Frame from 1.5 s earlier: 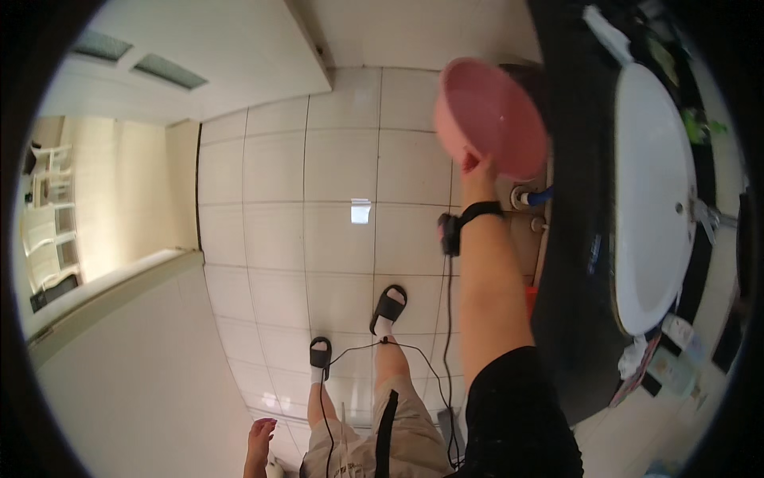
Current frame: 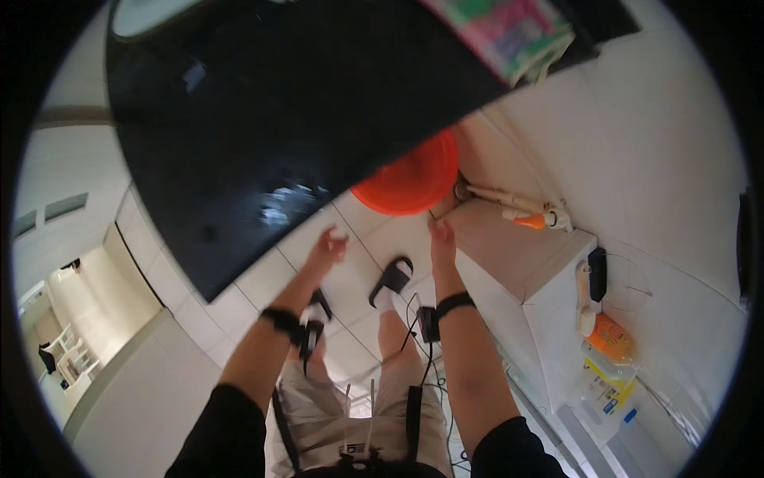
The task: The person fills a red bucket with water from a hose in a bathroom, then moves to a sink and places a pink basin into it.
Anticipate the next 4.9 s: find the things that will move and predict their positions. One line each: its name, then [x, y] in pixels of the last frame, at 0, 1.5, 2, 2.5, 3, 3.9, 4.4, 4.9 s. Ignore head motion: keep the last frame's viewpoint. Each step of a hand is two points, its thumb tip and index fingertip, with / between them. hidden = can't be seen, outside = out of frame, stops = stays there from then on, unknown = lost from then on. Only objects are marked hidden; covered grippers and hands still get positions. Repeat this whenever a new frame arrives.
red plastic bucket: [406, 174] [381, 180] [382, 183] [377, 180] [365, 173] [372, 162] [378, 154] [377, 155]
left hand: [325, 224]/[316, 215] [317, 164]/[317, 158] [322, 159]/[322, 155] [313, 157]/[314, 153] [305, 157]/[304, 154] [309, 143]/[306, 141] [315, 133]/[313, 128] [313, 132]/[313, 129]
right hand: [413, 208]/[426, 205] [399, 211]/[401, 218] [399, 216]/[401, 221] [395, 213]/[398, 217] [385, 207]/[390, 210] [398, 193]/[401, 197] [407, 184]/[409, 189] [403, 187]/[404, 192]

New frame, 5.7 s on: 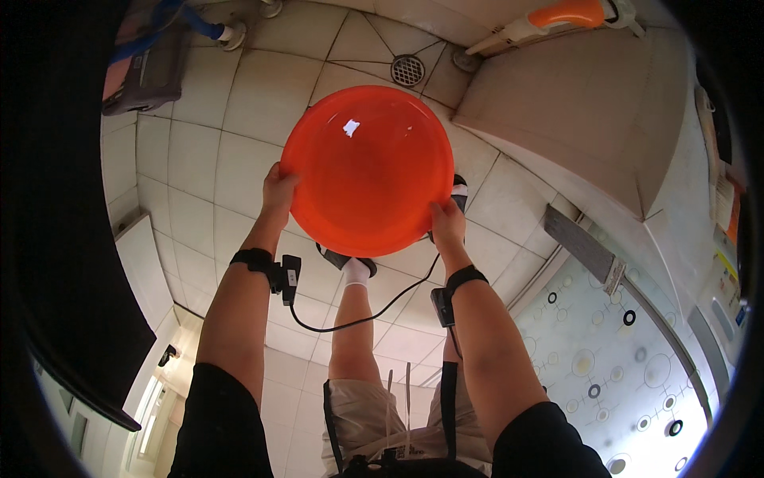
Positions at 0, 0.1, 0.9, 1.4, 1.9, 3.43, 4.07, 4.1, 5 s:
red plastic bucket: [368, 171] [367, 161] [370, 155] [371, 150] [369, 148] [370, 146] [370, 146] [369, 146] [364, 148]
left hand: [280, 181]/[278, 166] [280, 173]/[277, 158] [277, 167]/[276, 159] [275, 163]/[276, 157] [273, 164]/[272, 161] [269, 154]/[269, 154] [266, 150]/[266, 149] [266, 150]/[266, 149] [258, 151]/[258, 153]
right hand: [418, 200]/[419, 200] [421, 184]/[425, 187] [425, 179]/[430, 181] [429, 169]/[433, 173] [426, 164]/[432, 169] [430, 161]/[432, 167] [430, 163]/[431, 168] [430, 164]/[431, 168] [425, 165]/[425, 170]

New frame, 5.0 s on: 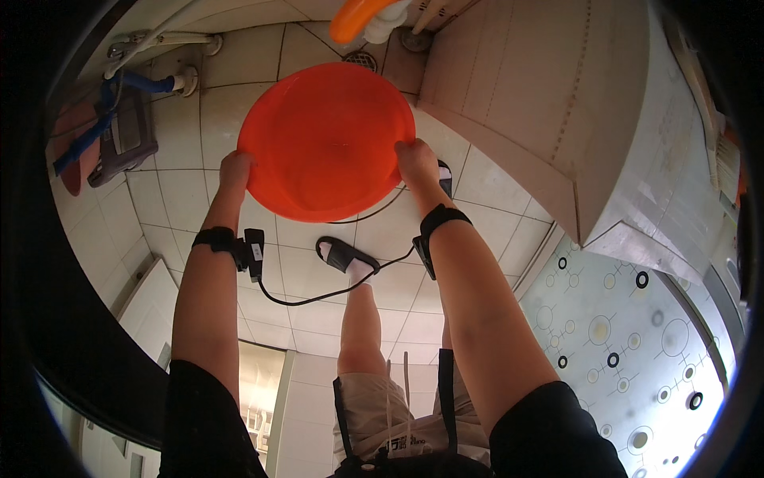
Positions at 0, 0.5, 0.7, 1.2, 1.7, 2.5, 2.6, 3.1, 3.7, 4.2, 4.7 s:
red plastic bucket: [326, 142] [324, 143] [325, 142] [324, 146] [322, 147] [319, 200] [319, 202] [320, 198] [320, 195] [317, 188] [317, 172]
left hand: [234, 162]/[236, 164] [233, 162]/[235, 164] [234, 162]/[236, 164] [234, 160]/[234, 163] [233, 164]/[233, 166] [253, 236]/[250, 225] [253, 241]/[249, 230] [254, 238]/[252, 229] [250, 232]/[248, 224] [247, 223]/[245, 218] [241, 205]/[242, 201]
right hand: [383, 147]/[390, 152] [382, 146]/[389, 151] [384, 146]/[390, 151] [381, 148]/[388, 152] [377, 149]/[384, 155] [364, 214]/[374, 212] [364, 218]/[373, 214] [370, 214]/[379, 207] [372, 193]/[382, 200] [377, 167]/[383, 186] [377, 153]/[382, 174]

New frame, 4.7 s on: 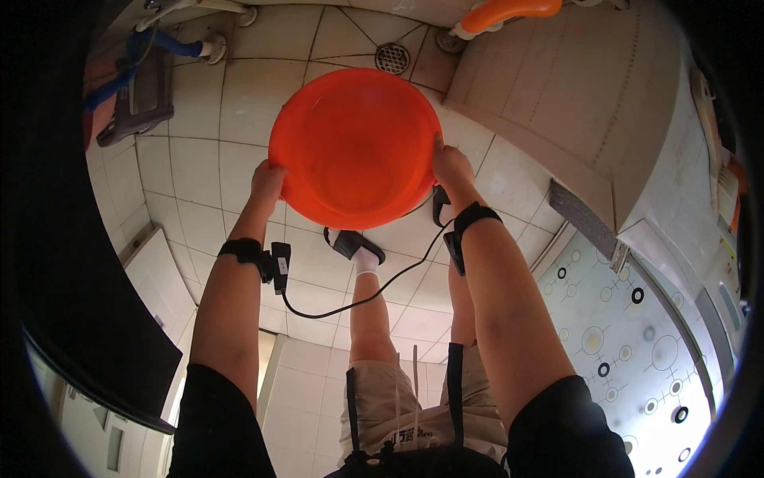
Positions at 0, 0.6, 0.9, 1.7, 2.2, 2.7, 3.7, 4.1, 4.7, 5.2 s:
red plastic bucket: [356, 148] [356, 138] [360, 135] [367, 128] [363, 131] [359, 154] [359, 179] [356, 181] [368, 176] [368, 170]
left hand: [268, 171]/[267, 168] [265, 151]/[265, 149] [268, 145]/[269, 144] [276, 130]/[276, 130] [274, 131]/[274, 132] [271, 178]/[269, 172] [283, 212]/[280, 208] [280, 212]/[276, 209] [289, 208]/[287, 205] [288, 201]/[285, 200]
right hand: [422, 138]/[420, 160] [424, 129]/[423, 152] [429, 127]/[427, 149] [435, 110]/[434, 142] [435, 119]/[430, 143] [423, 152]/[421, 176] [419, 171]/[418, 185] [417, 171]/[418, 188] [406, 218]/[411, 222] [408, 208]/[433, 205]

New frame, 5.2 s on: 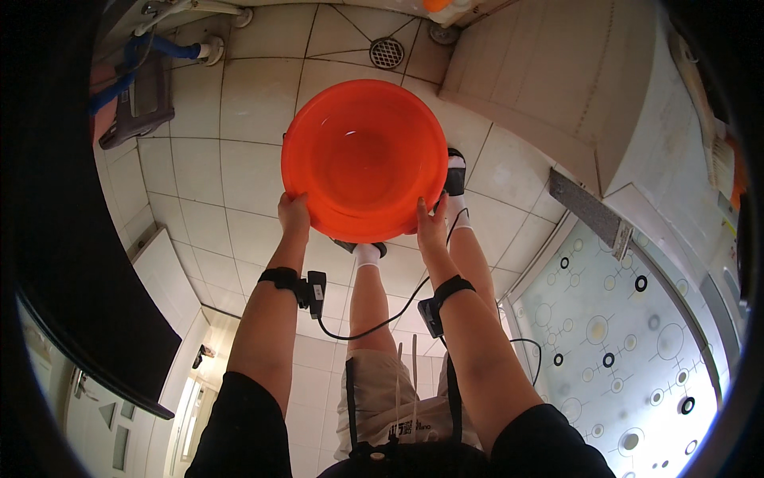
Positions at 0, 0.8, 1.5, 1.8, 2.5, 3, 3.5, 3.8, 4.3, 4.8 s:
red plastic bucket: [364, 160] [367, 152] [364, 137] [367, 133] [365, 126] [364, 124] stops
left hand: [286, 194]/[283, 193] [289, 182]/[284, 182] [282, 165]/[277, 168] [284, 159]/[280, 161] [281, 141]/[278, 144] [281, 138]/[279, 143] [281, 131]/[280, 136] stops
right hand: [404, 197]/[430, 194] [418, 181]/[437, 181] [420, 166]/[432, 166] [425, 161]/[435, 161] [426, 145]/[431, 147] [426, 144]/[429, 145] [428, 138]/[429, 138] stops

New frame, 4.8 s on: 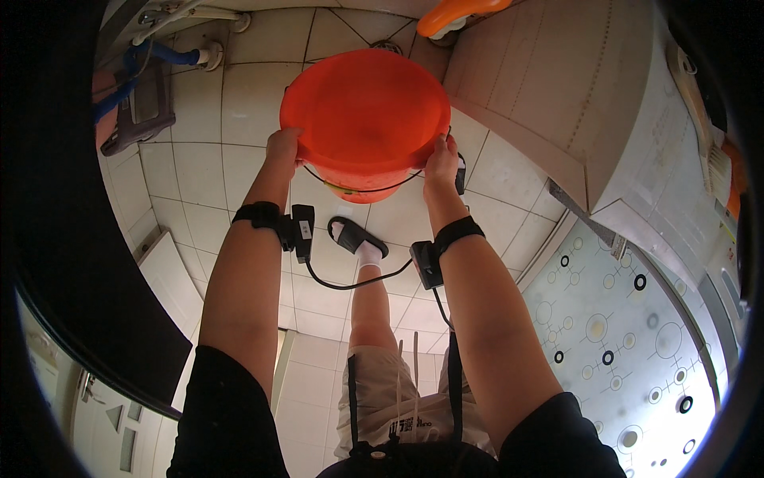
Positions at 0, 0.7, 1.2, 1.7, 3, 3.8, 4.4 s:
left hand: [283, 130]/[282, 136] [281, 129]/[280, 135] [280, 127]/[281, 134] [281, 125]/[281, 132] [284, 116]/[283, 124] stops

